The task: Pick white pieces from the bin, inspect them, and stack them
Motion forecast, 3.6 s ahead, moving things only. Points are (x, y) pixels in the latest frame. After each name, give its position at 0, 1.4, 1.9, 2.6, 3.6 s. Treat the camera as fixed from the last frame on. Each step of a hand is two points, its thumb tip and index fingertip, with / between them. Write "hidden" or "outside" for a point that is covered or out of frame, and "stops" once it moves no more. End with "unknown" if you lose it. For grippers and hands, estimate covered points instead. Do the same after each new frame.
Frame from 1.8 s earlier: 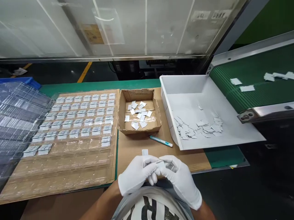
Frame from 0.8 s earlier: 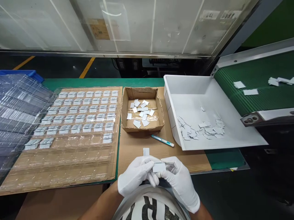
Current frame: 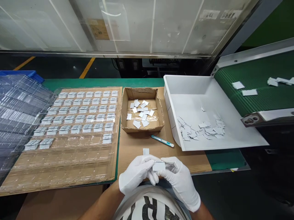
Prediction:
small flat white piece: hidden (184, 107) (162, 153) (161, 156) (162, 161)
left hand: (158, 159)/(163, 164) (163, 160)/(163, 152) (163, 150)/(158, 150) (160, 152)/(158, 153) (159, 153)/(161, 159)
right hand: (158, 170)/(161, 161) (183, 101)/(179, 102) (162, 158)/(159, 147) (160, 162)/(158, 150) (163, 166)/(161, 156)

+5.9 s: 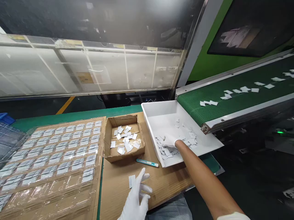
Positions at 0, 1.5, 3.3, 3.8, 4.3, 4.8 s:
small flat white piece: hidden hidden hidden hidden (154, 164) (145, 184)
left hand: (144, 197)/(144, 170) (142, 174)/(142, 177) (130, 161)/(132, 154) (140, 178)/(142, 172) (140, 177)/(142, 172) (142, 179)/(143, 183)
right hand: (160, 136)/(161, 135) (144, 182)/(139, 173) unknown

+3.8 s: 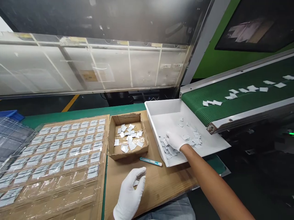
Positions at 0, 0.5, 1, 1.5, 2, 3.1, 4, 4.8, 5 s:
small flat white piece: hidden (158, 164) (149, 183) (148, 184) (149, 185) (147, 186) (146, 186) (148, 185) (142, 181)
left hand: (144, 177)/(146, 171) (144, 176)/(146, 171) (147, 179)/(147, 182) (145, 177)/(147, 183) (144, 176)/(148, 181) (145, 180)/(146, 184) (143, 177)/(146, 184) (151, 185)/(148, 186) (146, 178)/(144, 183)
right hand: (164, 137)/(166, 137) (159, 156)/(161, 162) (145, 191)/(145, 179) (146, 191)/(145, 179) (148, 191)/(147, 178) (146, 193)/(144, 180) (145, 193)/(144, 181) (149, 179)/(141, 176) (148, 177)/(146, 172)

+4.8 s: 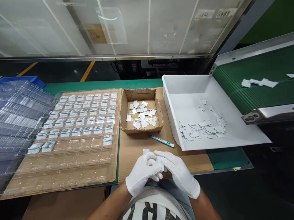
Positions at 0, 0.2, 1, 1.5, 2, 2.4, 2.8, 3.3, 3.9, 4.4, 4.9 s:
small flat white piece: (160, 163) (154, 158) (159, 164) (161, 165) (167, 172) (164, 178) (164, 177) (163, 173) (163, 170) (161, 168) (159, 158)
left hand: (164, 164)/(160, 163) (160, 157)/(156, 159) (153, 161)/(165, 169) (154, 161)/(169, 166) (160, 169)/(173, 177) (164, 165)/(166, 184) (159, 163)/(168, 188) (157, 160)/(164, 182) (156, 159)/(165, 180) (156, 157)/(163, 176) (156, 154)/(162, 161)
right hand: (162, 158)/(154, 153) (161, 156)/(158, 150) (161, 169)/(160, 159) (162, 170)/(162, 160) (168, 179)/(168, 166) (165, 181)/(163, 171) (167, 183)/(166, 173) (164, 178)/(163, 170) (163, 175)/(163, 166) (163, 172)/(161, 164) (161, 162)/(159, 156)

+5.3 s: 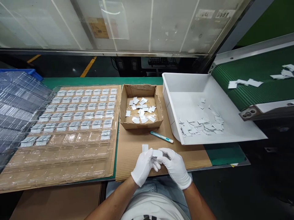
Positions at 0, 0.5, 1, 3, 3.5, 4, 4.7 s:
right hand: (159, 157)/(157, 152) (159, 156)/(157, 152) (159, 156)/(157, 152) (178, 139)/(176, 135) (193, 114)/(194, 110) (174, 114)/(174, 113) (171, 106)/(172, 103)

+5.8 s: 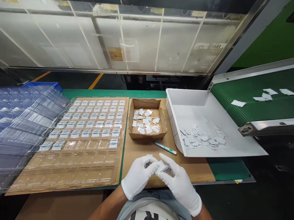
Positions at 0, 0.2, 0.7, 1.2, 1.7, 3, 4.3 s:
small flat white piece: (160, 166) (162, 167) (163, 164) (156, 147) hidden hidden hidden
small flat white piece: (162, 169) (166, 169) (167, 167) (164, 164) (167, 166) (153, 124) hidden
left hand: (159, 163)/(161, 169) (160, 163)/(164, 167) (163, 163)/(162, 165) (152, 143)/(152, 148) (163, 159)/(164, 158) (154, 125)/(152, 124) (150, 158)/(150, 157)
right hand: (157, 172)/(156, 157) (159, 169)/(158, 160) (161, 170)/(160, 159) (163, 167)/(163, 160) (165, 170)/(166, 163) (162, 174)/(160, 164) (191, 119)/(191, 117)

